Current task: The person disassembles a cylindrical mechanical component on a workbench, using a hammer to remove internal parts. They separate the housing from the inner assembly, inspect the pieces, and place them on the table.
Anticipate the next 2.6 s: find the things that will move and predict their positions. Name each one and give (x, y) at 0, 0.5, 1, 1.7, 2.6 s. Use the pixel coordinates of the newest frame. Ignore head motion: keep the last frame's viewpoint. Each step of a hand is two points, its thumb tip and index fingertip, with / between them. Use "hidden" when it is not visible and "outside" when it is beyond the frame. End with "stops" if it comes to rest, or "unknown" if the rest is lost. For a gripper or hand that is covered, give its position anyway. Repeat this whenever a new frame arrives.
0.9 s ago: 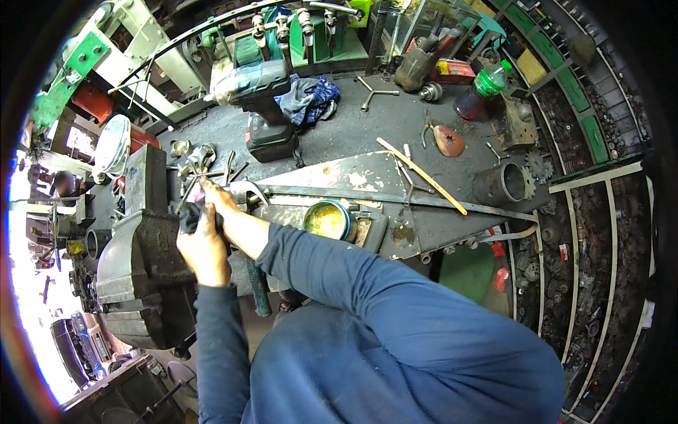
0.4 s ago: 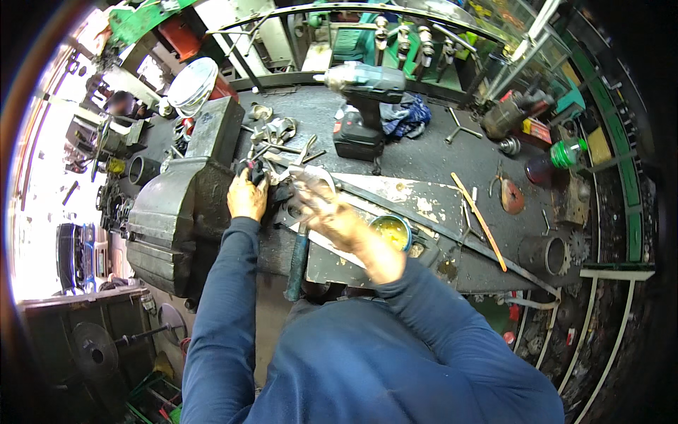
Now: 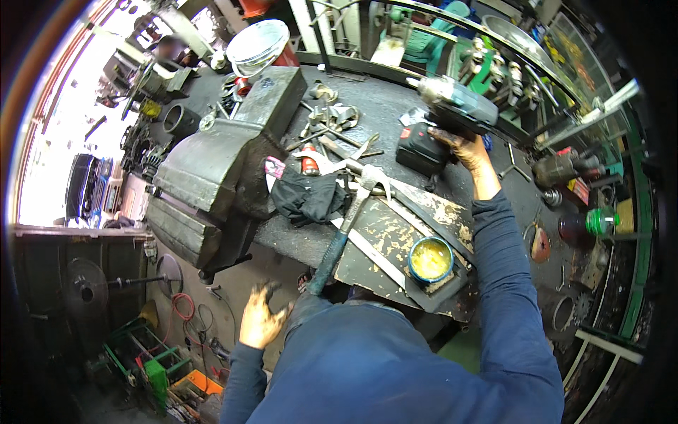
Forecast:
cordless impact wrench: (446, 123) (482, 112) (391, 308) (303, 358) hidden
left hand: (290, 309)/(277, 285) (256, 362)/(251, 358) (210, 291)/(210, 287) (189, 240)/(192, 229) (159, 201)/(168, 190)
right hand: (433, 134)/(437, 118) (480, 114)/(475, 94) (408, 323)/(446, 288) (305, 352)/(317, 348) (292, 326)/(299, 325)

